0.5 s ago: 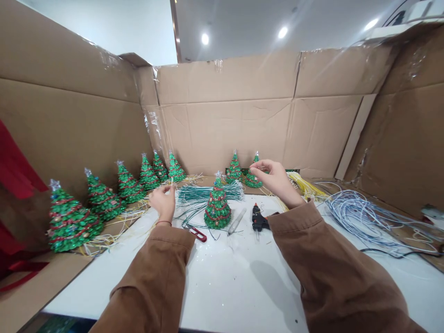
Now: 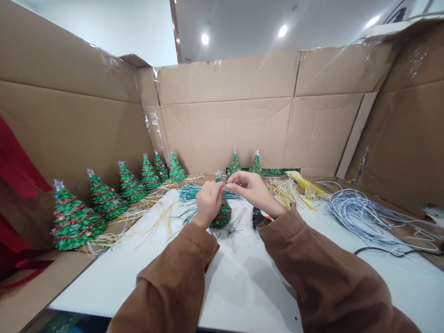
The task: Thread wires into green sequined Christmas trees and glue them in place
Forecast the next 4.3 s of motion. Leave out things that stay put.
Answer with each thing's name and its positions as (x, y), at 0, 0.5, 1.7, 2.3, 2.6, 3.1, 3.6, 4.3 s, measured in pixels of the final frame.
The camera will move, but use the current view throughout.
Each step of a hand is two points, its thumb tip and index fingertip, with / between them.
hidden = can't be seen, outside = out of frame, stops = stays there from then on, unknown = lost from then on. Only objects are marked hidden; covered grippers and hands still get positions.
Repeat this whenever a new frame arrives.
green sequined Christmas tree: (222, 208) (222, 208) (222, 208) (222, 208) (222, 208) (222, 208) (207, 206) (210, 209)
thin yellow wire: (225, 186) (226, 185) (235, 170) (258, 164) (254, 158) (251, 160) (243, 160) (237, 165)
left hand: (224, 187)/(225, 188) (224, 188)/(225, 186) (219, 185)/(223, 188) (228, 189)/(231, 193) (229, 190)/(230, 194) (223, 191)/(211, 175) (205, 182)/(218, 186) (212, 185)/(219, 186)
right hand: (226, 187)/(228, 185) (229, 182)/(231, 189) (231, 178)/(230, 177) (249, 164)/(248, 169) (230, 183)/(233, 184) (233, 184)/(234, 189) (227, 188)/(229, 193) (222, 189)/(226, 197)

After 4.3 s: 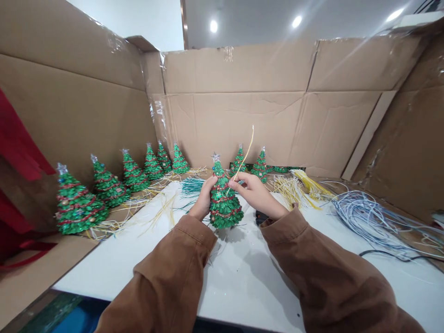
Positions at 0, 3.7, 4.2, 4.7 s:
thin yellow wire: (245, 158) (205, 173) (206, 172) (209, 175)
left hand: (218, 177)/(225, 179) (215, 181)/(214, 185) (214, 181)/(216, 184) (215, 184)/(214, 188)
right hand: (228, 182)/(231, 190) (221, 209)/(215, 209) (224, 205)/(220, 213) (230, 213)/(221, 212)

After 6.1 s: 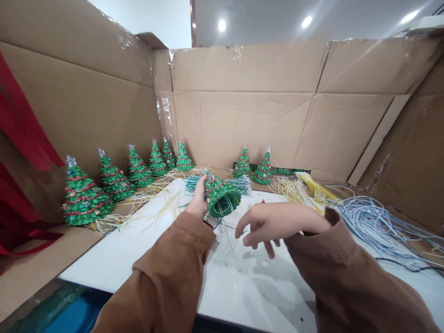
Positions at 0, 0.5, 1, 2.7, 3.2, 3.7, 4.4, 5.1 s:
green sequined Christmas tree: (221, 195) (236, 202) (238, 205) hidden (199, 183) (211, 188) (231, 197) (230, 197)
thin yellow wire: (225, 229) (232, 247) (234, 250) hidden hidden hidden hidden hidden
red-handled thread snips: hidden hidden hidden (203, 224) (222, 233) (252, 200) (258, 207) (259, 204)
left hand: (210, 175)/(215, 178) (232, 175)/(240, 182) (234, 177)/(242, 181) unknown
right hand: (246, 244)/(239, 245) (240, 187)/(240, 190) (241, 187)/(242, 193) (212, 228)/(207, 230) (230, 244)/(222, 235) (246, 203)/(245, 201) (249, 208)/(250, 205) (252, 206)/(251, 204)

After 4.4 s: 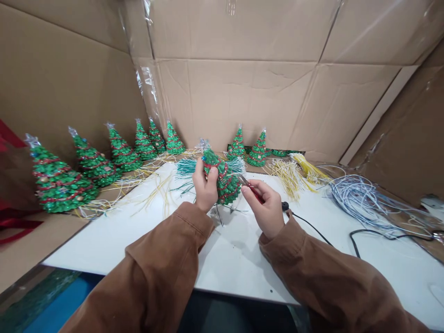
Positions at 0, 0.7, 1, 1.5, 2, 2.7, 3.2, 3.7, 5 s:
green sequined Christmas tree: (222, 179) (221, 178) (222, 178) (221, 179) (222, 178) (229, 181) stops
red-handled thread snips: (251, 188) (252, 184) (252, 185) (251, 185) (251, 184) (269, 178) (265, 179) (253, 184) (250, 185)
left hand: (214, 168)/(216, 165) (219, 171)/(218, 163) (220, 171)/(219, 163) (221, 171)/(219, 162) (221, 172)/(220, 163) (235, 185)/(230, 168) (231, 178)/(230, 169) (226, 175)/(224, 166) (228, 176)/(226, 167)
right hand: (241, 189)/(242, 186) (245, 187)/(243, 184) (245, 187)/(242, 185) (245, 187)/(243, 185) (246, 186)/(243, 185) (251, 180)/(254, 187) (256, 182)/(252, 182) (248, 187)/(249, 195) (246, 188)/(249, 201)

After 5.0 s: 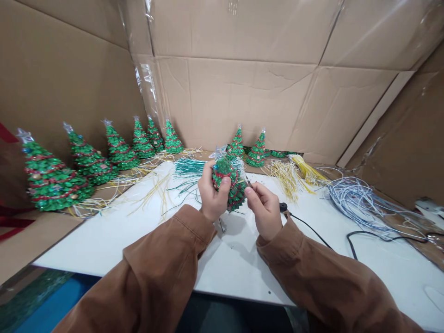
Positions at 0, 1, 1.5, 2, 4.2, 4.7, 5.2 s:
green sequined Christmas tree: (229, 182) (229, 182) (229, 181) (224, 183) hidden hidden (217, 188)
red-handled thread snips: (250, 186) (250, 184) (250, 184) (260, 179) (239, 213) stops
black hot glue gun: (282, 207) (282, 207) (282, 207) (282, 207) (246, 180) stops
left hand: (228, 176)/(226, 167) (228, 177)/(225, 166) (227, 176)/(225, 165) (210, 154)/(221, 161) unknown
right hand: (246, 188)/(249, 202) (247, 187)/(248, 200) (247, 188)/(251, 203) (256, 179)/(253, 188) (253, 191)/(244, 179) stops

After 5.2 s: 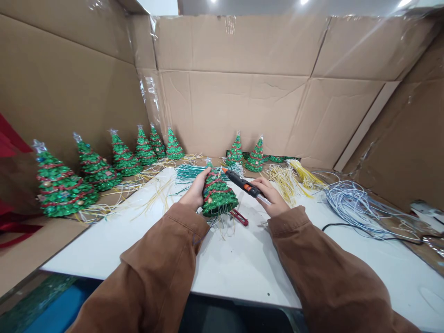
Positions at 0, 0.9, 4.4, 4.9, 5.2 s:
thin yellow wire: (219, 173) (219, 173) (216, 198) (213, 213) hidden
black hot glue gun: (244, 185) (244, 185) (246, 199) stops
left hand: (213, 170)/(217, 174) (214, 170)/(219, 176) (207, 171)/(205, 176) (205, 165)/(212, 169) (210, 160)/(220, 167)
right hand: (253, 194)/(245, 186) (252, 194)/(245, 186) (218, 209)/(221, 218) (213, 224)/(227, 234) (235, 177)/(236, 175)

